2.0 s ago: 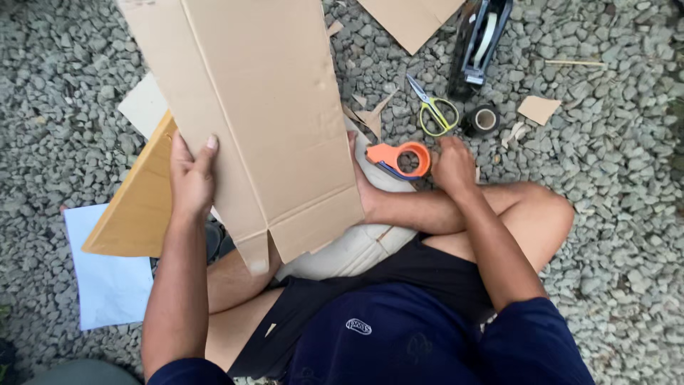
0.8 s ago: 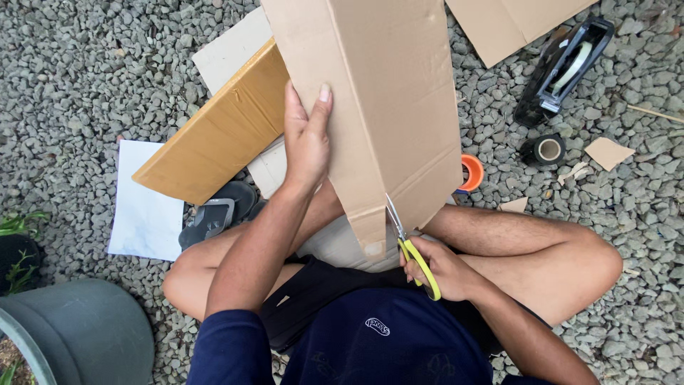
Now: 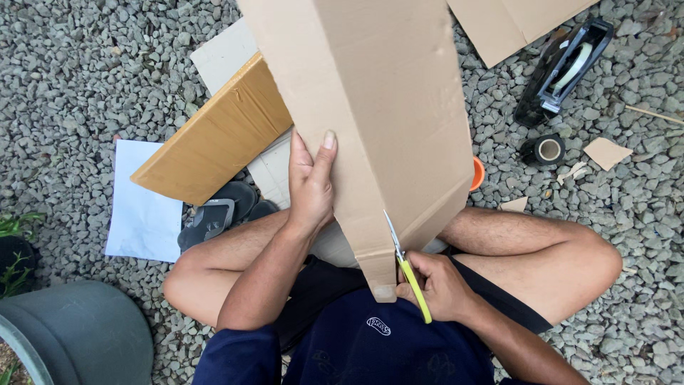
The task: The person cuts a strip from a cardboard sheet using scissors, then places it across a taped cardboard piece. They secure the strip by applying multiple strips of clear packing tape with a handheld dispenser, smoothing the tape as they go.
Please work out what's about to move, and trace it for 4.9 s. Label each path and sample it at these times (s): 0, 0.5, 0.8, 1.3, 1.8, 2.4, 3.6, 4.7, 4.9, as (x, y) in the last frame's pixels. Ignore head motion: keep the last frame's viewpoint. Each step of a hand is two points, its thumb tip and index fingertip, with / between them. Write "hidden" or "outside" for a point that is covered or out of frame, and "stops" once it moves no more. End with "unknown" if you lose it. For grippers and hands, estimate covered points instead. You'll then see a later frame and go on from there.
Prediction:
yellow-handled scissors: (406, 265) (408, 279) (409, 288) (411, 295) (408, 297) (400, 294) (401, 291) (398, 277) (396, 286)
wide brown cardboard sheet: (390, 112) (382, 115) (380, 120) (380, 119) (377, 118) (360, 122) (348, 119) (347, 105) (341, 106)
narrow cardboard strip: (321, 112) (308, 115) (300, 120) (304, 124) (294, 123) (264, 140) (267, 144) (278, 140) (276, 147)
left hand: (329, 136)/(317, 105) (325, 158)/(312, 126) (327, 178)/(312, 144) (333, 190)/(320, 154) (331, 206)/(315, 168) (317, 214)/(299, 180) (323, 222)/(308, 189) (315, 211)/(313, 181) (310, 218)/(308, 186)
right hand: (394, 285)/(410, 281) (394, 297)/(409, 297) (398, 317)/(411, 302) (407, 324)/(410, 307) (402, 328)/(408, 307) (387, 325)/(411, 307) (389, 323)/(407, 302) (394, 326)/(403, 287) (395, 336)/(402, 299)

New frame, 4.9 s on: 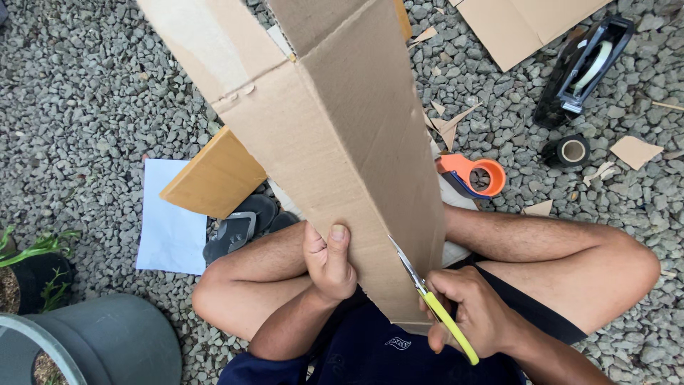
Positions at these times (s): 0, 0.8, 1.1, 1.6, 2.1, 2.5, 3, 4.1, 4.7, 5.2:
yellow-handled scissors: (429, 297) (431, 303) (432, 295) (438, 297) (438, 295) (436, 287) (427, 283) (427, 272) (432, 278) (441, 276)
wide brown cardboard sheet: (366, 118) (384, 117) (366, 114) (364, 118) (367, 116) (384, 119) (372, 117) (348, 110) (350, 117) (356, 115)
narrow cardboard strip: (302, 160) (297, 187) (300, 183) (302, 202) (309, 202) (312, 208) (307, 205) (319, 207) (334, 214) (337, 209)
left hand: (338, 230)/(334, 198) (344, 248)/(338, 218) (347, 247)/(342, 215) (356, 249)/(361, 225) (354, 247)/(352, 214) (366, 250)/(372, 228) (339, 233)/(347, 202) (332, 218)/(335, 184) (346, 225)/(356, 197) (350, 222)/(361, 194)
right hand: (431, 350)/(435, 311) (418, 339)/(434, 316) (413, 313)/(451, 304) (436, 358)/(446, 301) (429, 338)/(447, 301) (430, 326)/(441, 299) (414, 316)/(440, 296) (415, 313)/(430, 288) (440, 340)/(437, 294) (463, 349)/(442, 290)

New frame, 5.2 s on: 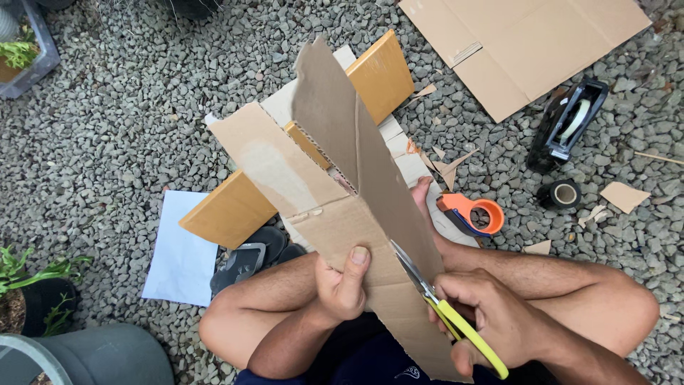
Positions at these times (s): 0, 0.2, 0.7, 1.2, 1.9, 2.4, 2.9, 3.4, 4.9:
yellow-handled scissors: (441, 306) (439, 302) (446, 306) (447, 296) (438, 275) (466, 211) (434, 189) (575, 52) (472, 63)
wide brown cardboard sheet: (366, 160) (372, 155) (375, 156) (369, 149) (385, 121) (358, 152) (366, 154) (499, 22) (491, 39)
narrow cardboard strip: (347, 241) (354, 241) (362, 244) (368, 240) (371, 240) (342, 230) (351, 242) (337, 217) (419, 148)
yellow-brown taped cardboard piece: (306, 150) (306, 150) (306, 150) (306, 150) (306, 150) (306, 150) (306, 150) (306, 150) (261, 64)
left hand: (358, 253)/(369, 228) (368, 251)/(382, 220) (378, 263)/(391, 244) (384, 261)/(399, 241) (396, 263)/(404, 210) (321, 197)/(331, 185) (322, 201)/(334, 194) (315, 185)/(324, 179) (280, 129)/(277, 120)
right hand: (462, 372)/(442, 321) (468, 371)/(445, 320) (472, 341)/(449, 316) (456, 309)/(445, 307) (426, 279)/(438, 284) (432, 218)/(463, 197) (409, 197)/(431, 190) (532, 62)/(569, 58) (423, 175)/(419, 172)

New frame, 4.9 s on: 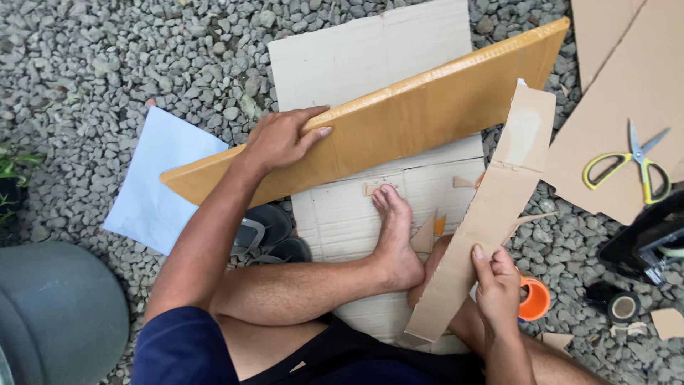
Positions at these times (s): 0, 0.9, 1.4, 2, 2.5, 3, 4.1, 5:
narrow cardboard strip: (489, 214) (631, 351) (636, 285) (536, 226) (538, 270) (422, 284) (420, 307) (427, 308)
yellow-brown taped cardboard piece: (379, 128) (467, 284) (438, 218) (420, 207) (405, 245) (395, 252) (393, 266) (399, 265)
left hand: (330, 132)/(327, 110) (354, 305)/(362, 273) (363, 257)/(363, 223) (400, 206)/(391, 156) (396, 226)/(373, 197) (385, 209)/(379, 193) (404, 190)/(413, 168) (407, 233)/(418, 173)
right hand: (480, 252)/(475, 241) outside/(683, 316) (624, 303)/(622, 285) (530, 276)/(523, 266) (532, 326)/(524, 313) (447, 323)/(436, 330) (423, 292)/(410, 285) (438, 313)/(426, 302)

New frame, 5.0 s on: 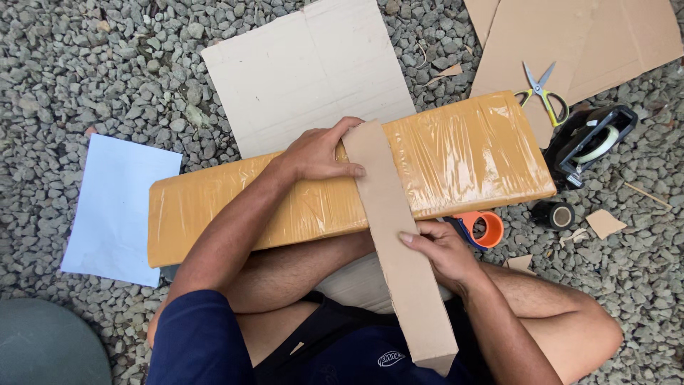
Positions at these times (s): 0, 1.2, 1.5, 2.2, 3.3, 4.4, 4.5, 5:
narrow cardboard strip: (395, 235) (397, 162) (417, 110) (377, 134) (394, 134) (358, 149) (373, 148) (382, 164)
yellow-brown taped cardboard piece: (355, 182) (327, 141) (314, 129) (319, 133) (329, 135) stops
left hand: (363, 174)/(361, 124) (341, 91)/(348, 121) (336, 76)/(336, 106) (335, 84)/(336, 98) (330, 153)/(341, 102) stops
right hand: (405, 235)/(393, 233) (383, 113)/(379, 86) (369, 94)/(364, 65) (375, 97)/(371, 76) (371, 122)/(366, 98) (367, 111)/(358, 100) (369, 115)/(361, 100) (377, 126)/(364, 117)

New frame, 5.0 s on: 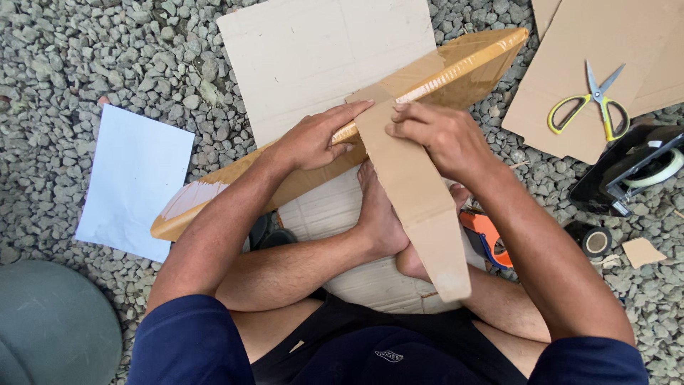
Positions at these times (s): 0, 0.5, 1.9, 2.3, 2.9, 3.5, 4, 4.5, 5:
narrow cardboard strip: (404, 176) (397, 169) (380, 139) (367, 110) (362, 102) (365, 101) (386, 96) (500, 256) (441, 341)
yellow-brown taped cardboard piece: (347, 141) (350, 142) (349, 136) (336, 116) (332, 111) (334, 110) (356, 102) (436, 254) (401, 354)
left hand: (350, 151)/(370, 100) (344, 151)/(376, 100) (365, 124)/(361, 92) (354, 89)/(346, 77) (348, 76)/(341, 67) (353, 90)/(335, 58) (368, 70)/(339, 52) (465, 215)/(414, 177) (419, 260)/(392, 212)
right hand: (404, 137)/(390, 125) (402, 151)/(391, 139) (378, 148)/(400, 141) (379, 143)/(385, 121) (375, 138)/(377, 124) (374, 135)/(374, 118) (400, 143)/(400, 116) (553, 306)/(505, 270) outside/(463, 378)

